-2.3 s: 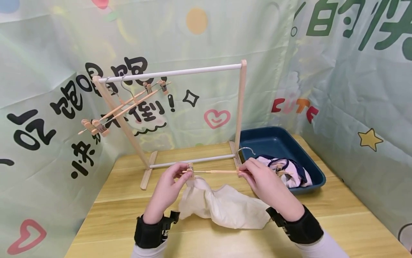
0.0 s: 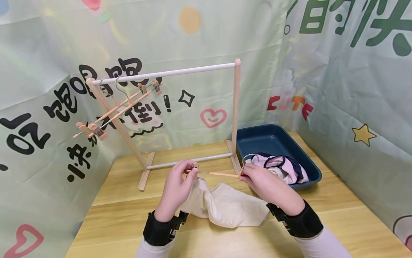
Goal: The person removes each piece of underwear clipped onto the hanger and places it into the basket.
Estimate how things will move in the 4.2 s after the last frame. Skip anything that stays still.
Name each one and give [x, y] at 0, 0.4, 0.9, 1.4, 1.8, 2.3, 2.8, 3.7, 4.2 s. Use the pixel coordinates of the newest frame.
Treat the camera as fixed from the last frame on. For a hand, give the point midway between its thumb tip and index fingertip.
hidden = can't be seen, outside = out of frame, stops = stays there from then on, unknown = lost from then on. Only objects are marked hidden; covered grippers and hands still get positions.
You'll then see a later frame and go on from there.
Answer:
wooden clip hanger: [238, 176] [239, 175] [239, 174] [239, 174] [239, 173] [238, 172] [235, 172] [220, 157] [202, 145]
left hand: [201, 169] [203, 167] [204, 166] [204, 167] [202, 168] [201, 171] [200, 172] [179, 165] [161, 163]
right hand: [244, 180] [245, 178] [246, 178] [246, 178] [245, 177] [244, 175] [242, 176] [241, 165] [234, 172]

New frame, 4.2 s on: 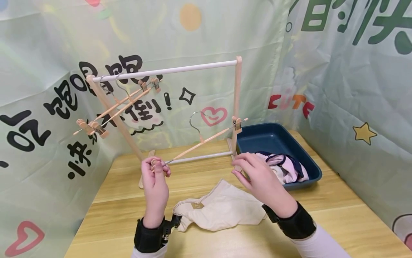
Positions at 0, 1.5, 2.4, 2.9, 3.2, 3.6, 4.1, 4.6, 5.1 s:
wooden clip hanger: [203, 143] [164, 128] [160, 127] [160, 128] [161, 128] [160, 128] stops
cream underwear: [223, 207] [223, 207] [214, 205] [215, 204] [215, 201] [214, 196] [222, 182] [240, 157] [249, 146]
left hand: [162, 160] [125, 164] [122, 164] [122, 164] [122, 164] [121, 164] stops
right hand: [235, 170] [212, 219] [217, 199] [221, 200] [219, 195] [220, 186] [230, 172] [251, 148] [262, 136]

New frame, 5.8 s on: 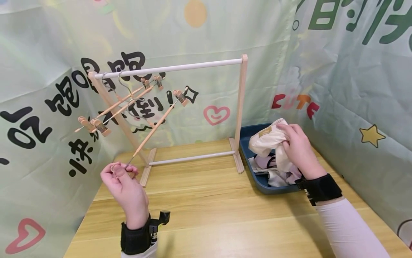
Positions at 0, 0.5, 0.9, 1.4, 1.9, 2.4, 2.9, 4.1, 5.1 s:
wooden clip hanger: [156, 126] [155, 125] [155, 125] [158, 126] [157, 124] [157, 120] [156, 118] [155, 111] [158, 99]
cream underwear: [272, 142] [277, 150] [277, 156] [281, 163] [282, 167] [281, 168] [282, 169] [295, 171] [295, 171]
left hand: [117, 165] [116, 166] [116, 166] [121, 164] [121, 161] [120, 155] [119, 152] [121, 140] [130, 118]
right hand: [286, 133] [290, 141] [290, 149] [290, 158] [289, 163] [288, 166] [287, 165] [266, 150] [255, 151]

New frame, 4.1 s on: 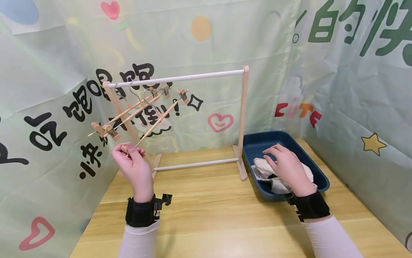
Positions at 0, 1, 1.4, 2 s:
wooden clip hanger: [162, 118] [165, 106] [164, 102] [163, 101]
left hand: [130, 144] [139, 124] [139, 116] [137, 112]
right hand: [268, 156] [256, 157] stops

